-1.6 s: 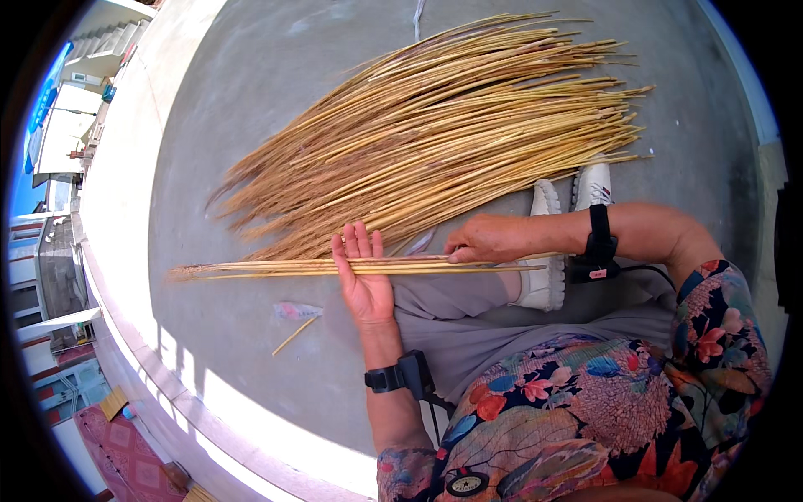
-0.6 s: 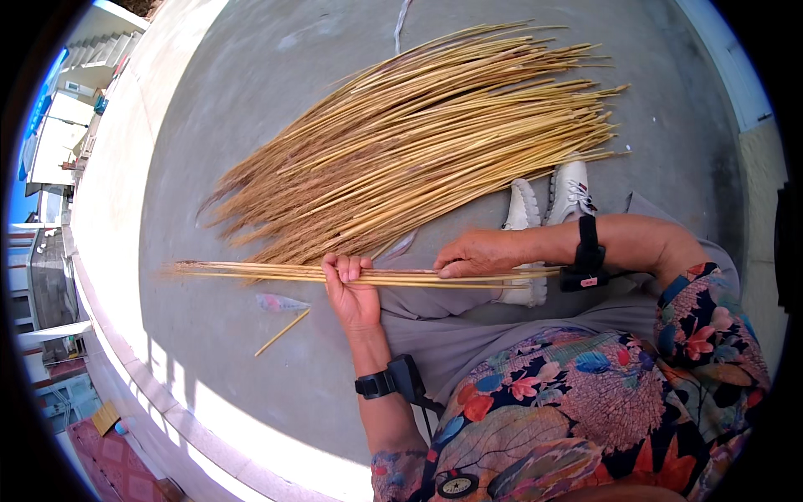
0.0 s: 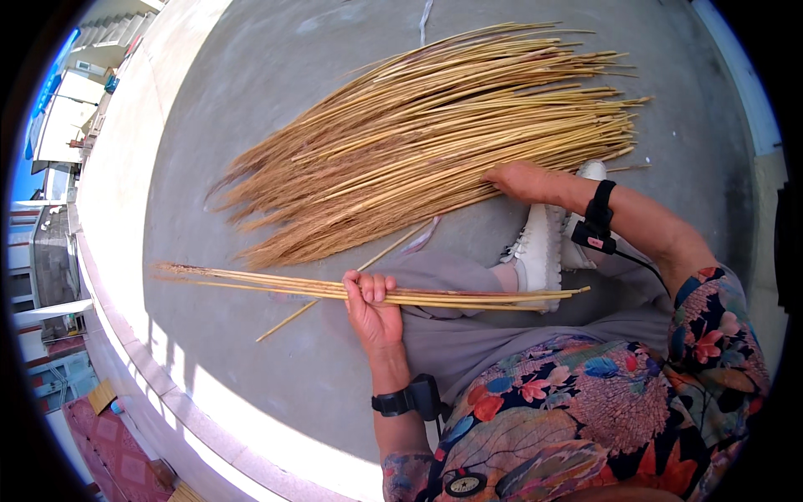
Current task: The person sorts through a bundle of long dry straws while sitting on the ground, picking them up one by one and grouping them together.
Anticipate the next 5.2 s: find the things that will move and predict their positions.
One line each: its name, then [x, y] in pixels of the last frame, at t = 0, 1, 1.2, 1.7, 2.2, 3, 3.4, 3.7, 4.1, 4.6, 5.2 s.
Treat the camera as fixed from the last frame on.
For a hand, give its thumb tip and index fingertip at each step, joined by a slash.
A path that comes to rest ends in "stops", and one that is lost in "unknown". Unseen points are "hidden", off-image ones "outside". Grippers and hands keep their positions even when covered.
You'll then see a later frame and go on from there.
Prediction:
large pile of dry straws: [427, 143] [442, 143] [445, 140] [445, 138] [457, 132] [450, 136] [453, 137] [452, 138] [449, 139] [446, 139] [428, 141]
left hand: [343, 282]/[354, 278] [346, 278]/[359, 272] [346, 277]/[358, 271] [346, 278]/[357, 273] [341, 274]/[350, 272] [341, 277]/[350, 271] [341, 272]/[349, 267] [343, 269]/[352, 264] [342, 270]/[350, 265] [348, 270]/[355, 263] [352, 268]/[360, 256]
right hand: [498, 189]/[486, 184] [516, 191]/[507, 189] [514, 179]/[501, 177] [504, 161]/[491, 160] [499, 187]/[496, 185] [503, 209]/[500, 209] [505, 205]/[502, 203] [513, 189]/[509, 187] [522, 166]/[515, 162] [523, 166]/[521, 165] [549, 152]/[548, 148]

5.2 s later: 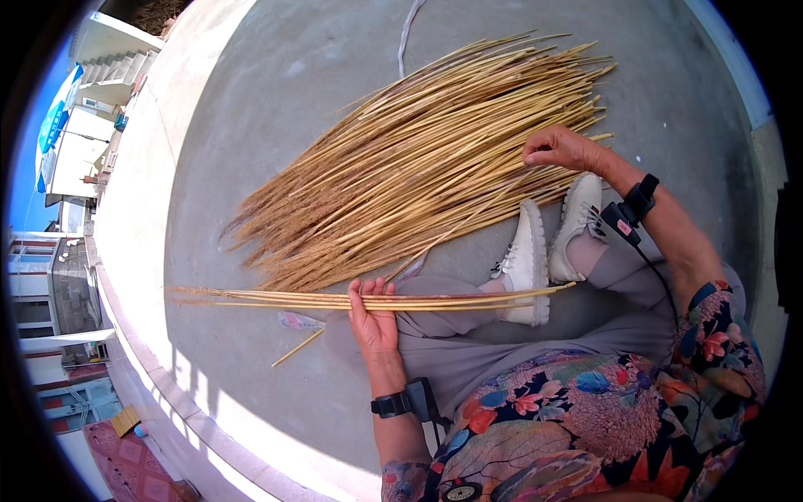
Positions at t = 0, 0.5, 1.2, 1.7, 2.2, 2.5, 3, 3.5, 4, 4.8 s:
small bunch of dry straws: [371, 302] [378, 300] [380, 301] [371, 300] [366, 299] [366, 296] [379, 287] [372, 290] [364, 314] [358, 313]
single long dry straw: [442, 195] [420, 217] [410, 214] [385, 257] [379, 282] [389, 279] hidden hidden hidden hidden
left hand: [349, 293]/[356, 282] [348, 293]/[353, 277] [344, 292]/[346, 272] [348, 289]/[349, 268] [346, 290]/[348, 271] [343, 293]/[348, 279] [312, 298]/[314, 281] [311, 300]/[313, 285] [319, 309]/[325, 306] [327, 308]/[333, 304]
right hand: [529, 164]/[529, 161] [511, 188]/[508, 180] [501, 202]/[496, 201] [483, 252]/[482, 256] [489, 269]/[484, 263] [495, 268]/[488, 262] [520, 212]/[514, 220] [502, 208]/[502, 231] [500, 223]/[499, 227] [501, 183]/[499, 178]

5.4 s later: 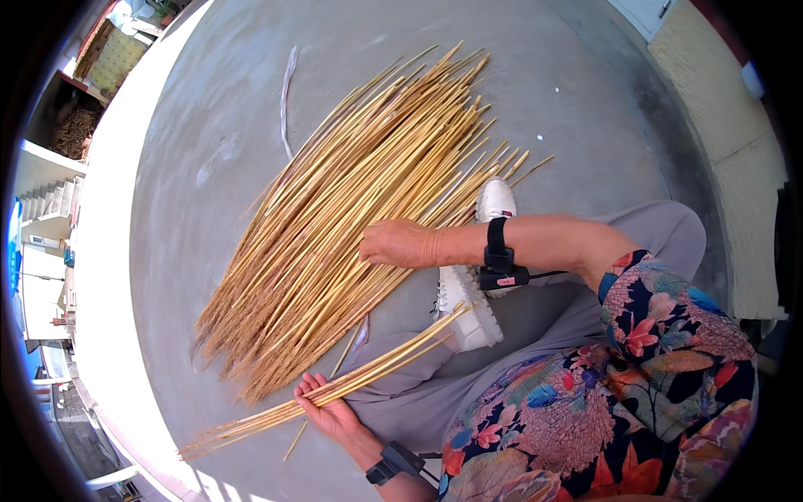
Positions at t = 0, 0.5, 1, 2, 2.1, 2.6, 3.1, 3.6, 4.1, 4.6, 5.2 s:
single long dry straw: [345, 281] [330, 303] [316, 330] [353, 308] [355, 279] hidden hidden hidden hidden hidden hidden
single long dry straw: hidden hidden hidden hidden hidden hidden hidden hidden hidden [356, 218] [373, 220]
right hand: [373, 264]/[369, 260] [377, 274]/[373, 269] [381, 297]/[377, 300] [389, 286]/[385, 282] [394, 261]/[389, 257] [410, 238]/[409, 234] [398, 199]/[391, 197] [395, 187]/[391, 187] [385, 198]/[383, 193] [403, 188]/[401, 182] [421, 183]/[418, 177]

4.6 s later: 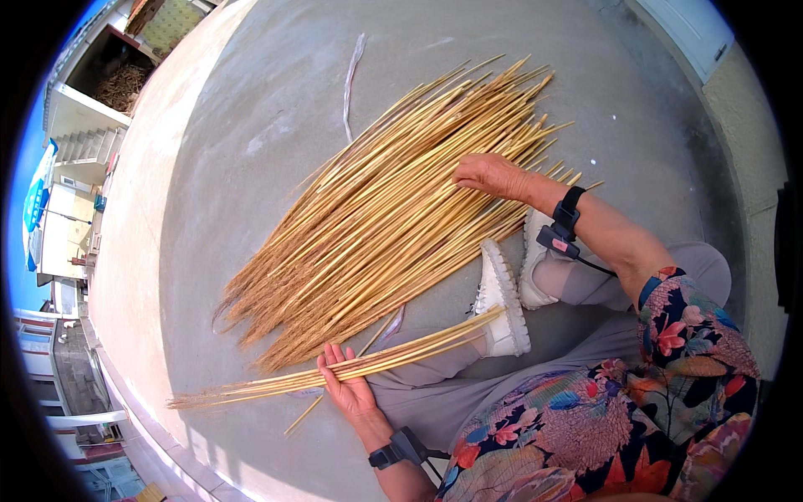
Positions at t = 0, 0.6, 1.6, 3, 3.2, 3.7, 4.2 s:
single long dry straw: [412, 208] [427, 214] [379, 337] hidden hidden hidden hidden
left hand: [320, 369]/[319, 354] [326, 368]/[324, 353] [318, 371]/[317, 361] [311, 375]/[313, 363] [311, 375]/[314, 366] [310, 379]/[315, 375] [314, 374]/[323, 375]
right hand: [461, 187]/[460, 181] [479, 186]/[478, 179] [412, 323]/[408, 318] [400, 341]/[394, 334] [398, 345]/[392, 336] [406, 352]/[410, 338] [406, 277]/[403, 270]

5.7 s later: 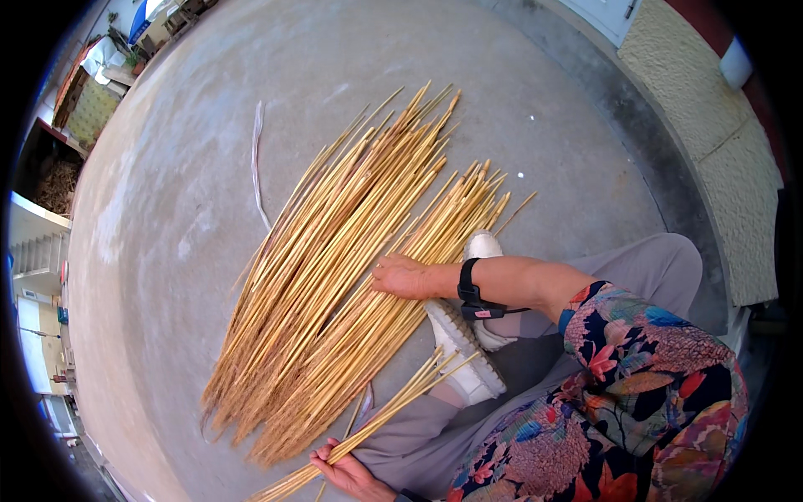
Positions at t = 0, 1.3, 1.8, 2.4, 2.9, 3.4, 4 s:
large pile of dry straws: [345, 279] [337, 285] [334, 294] [324, 307] [324, 307] [336, 299] [335, 303]
right hand: [391, 288]/[385, 288] [392, 285]/[385, 284] [388, 283]/[384, 283] [381, 276]/[376, 274] [365, 263]/[362, 260] [392, 299]/[386, 302] [386, 290]/[381, 290]

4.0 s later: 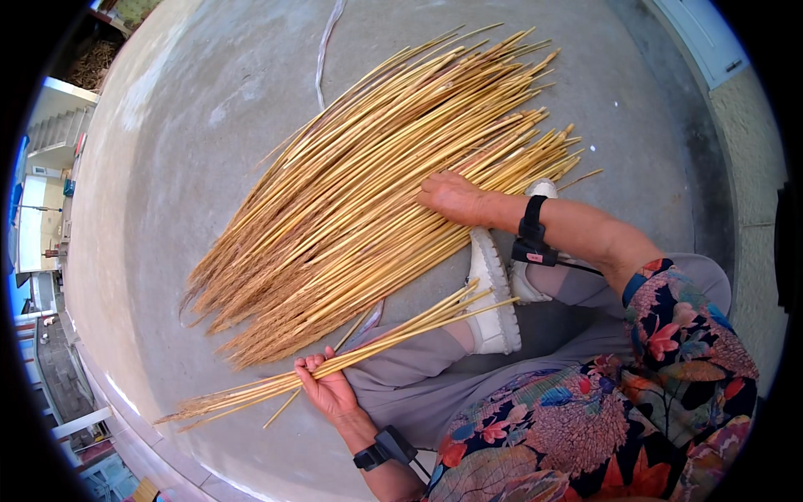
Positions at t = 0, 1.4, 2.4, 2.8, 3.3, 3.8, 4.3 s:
single long dry straw: hidden hidden hidden [378, 210] [411, 179] hidden hidden
right hand: [436, 205]/[430, 204] [420, 202]/[403, 201] [438, 216]/[433, 216] [422, 187]/[421, 182] [461, 154]/[459, 148] [433, 207]/[424, 208] [446, 248]/[439, 249]

